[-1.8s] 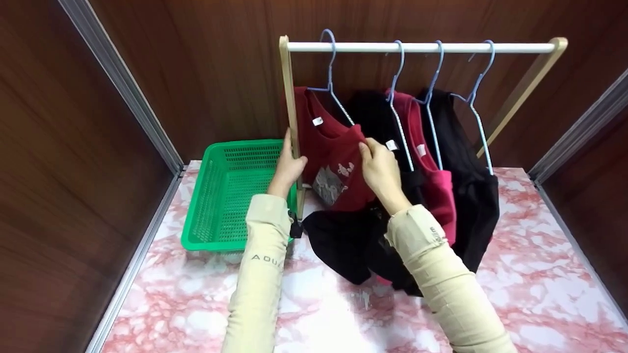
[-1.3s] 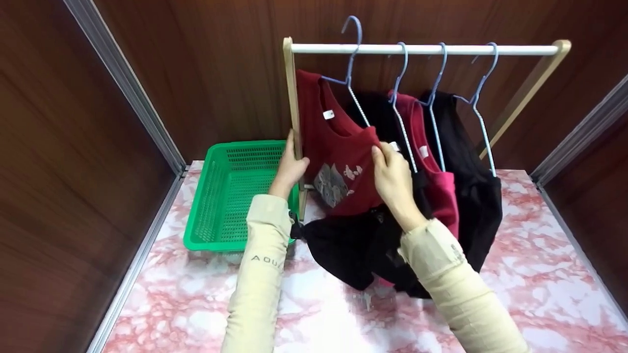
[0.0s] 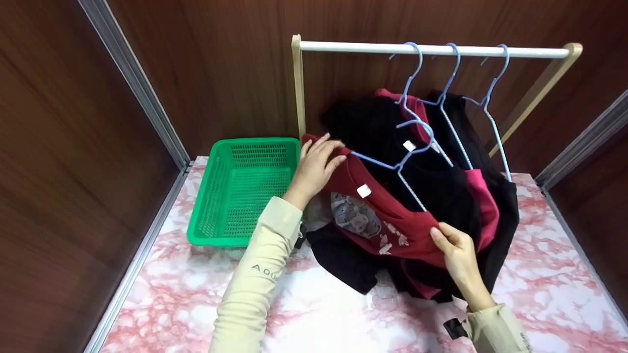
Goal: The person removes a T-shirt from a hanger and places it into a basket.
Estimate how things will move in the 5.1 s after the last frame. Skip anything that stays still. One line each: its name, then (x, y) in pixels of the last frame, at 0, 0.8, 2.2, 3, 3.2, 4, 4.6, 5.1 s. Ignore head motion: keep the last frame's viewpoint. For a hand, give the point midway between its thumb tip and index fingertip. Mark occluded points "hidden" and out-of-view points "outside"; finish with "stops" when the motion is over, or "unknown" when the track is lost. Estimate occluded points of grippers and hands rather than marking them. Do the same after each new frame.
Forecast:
dark red T-shirt: hidden (372, 221) (361, 221) (356, 226) (356, 226) (351, 226) stops
blue wire hanger: hidden (393, 182) (398, 199) (392, 197) (395, 195) (389, 169) (381, 172) (372, 171)

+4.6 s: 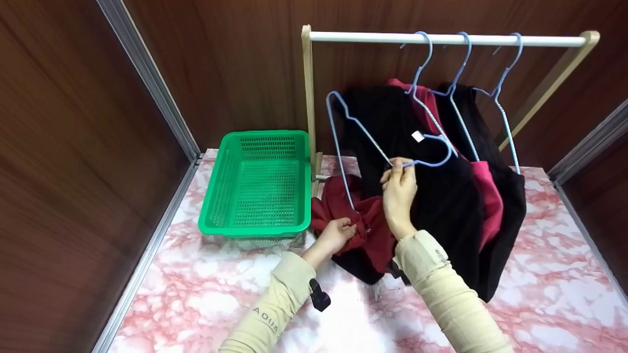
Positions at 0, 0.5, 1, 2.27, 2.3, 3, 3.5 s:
dark red T-shirt: (355, 220) (356, 218) (356, 218) (353, 223) (353, 222) (352, 231) (350, 233)
blue wire hanger: (390, 164) (380, 162) (377, 155) (373, 121) (373, 121) (373, 101) (362, 93)
left hand: (361, 224) (352, 222) (355, 220) (340, 211) (339, 210) (341, 219) (341, 218)
right hand: (398, 157) (379, 174) (376, 166) (373, 132) (373, 130) (372, 99) (364, 92)

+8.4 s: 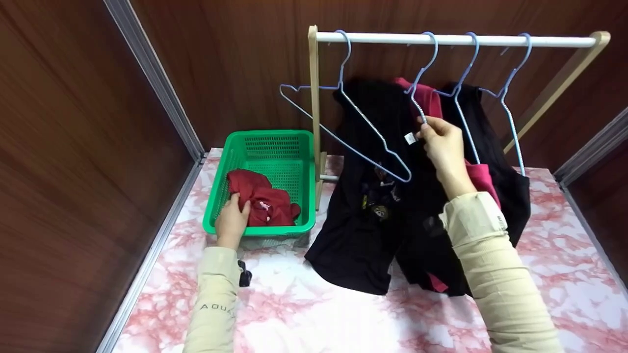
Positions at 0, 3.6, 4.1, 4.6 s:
blue wire hanger: hidden (424, 160) (421, 173) (418, 186)

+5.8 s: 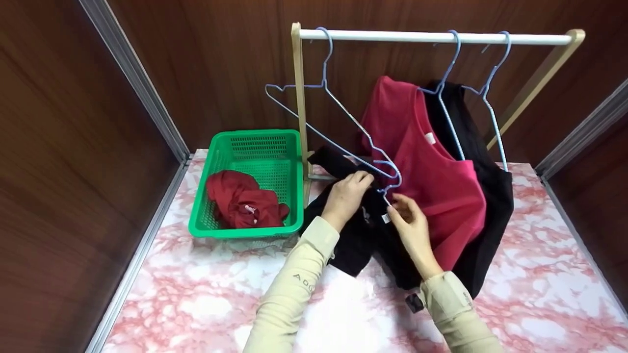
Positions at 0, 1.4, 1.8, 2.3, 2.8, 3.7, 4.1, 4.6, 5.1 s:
black printed T-shirt: (371, 226) (363, 222) (360, 221) (359, 223) (359, 223) (362, 226) (360, 231) (347, 219) (344, 221)
blue wire hanger: (385, 193) (394, 202) (401, 204) (405, 205) (408, 202) (406, 183) (402, 172) (397, 169) (390, 166)
left hand: (375, 178) (328, 165) (321, 167) (318, 174) (321, 184) (355, 187) (376, 199) (388, 215) (380, 211)
right hand: (395, 199) (402, 199) (410, 201) (414, 202) (418, 201) (414, 180) (409, 170) (402, 166) (389, 168)

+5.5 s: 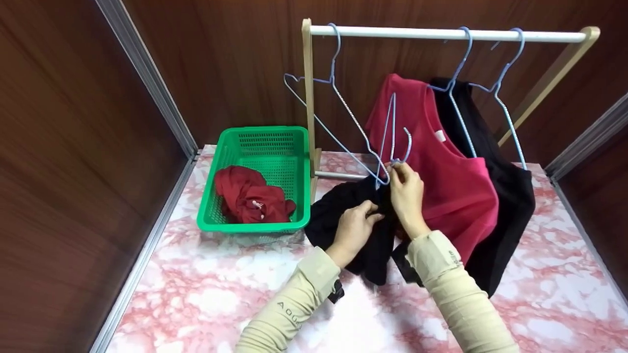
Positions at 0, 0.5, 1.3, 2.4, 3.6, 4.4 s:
blue wire hanger: (392, 162) (400, 139) (402, 113) (397, 90) (374, 89) hidden
left hand: (386, 210) (379, 218) (365, 222) (339, 221) (344, 228) unknown
right hand: (392, 162) (402, 139) (402, 116) (404, 96) (384, 92) unknown

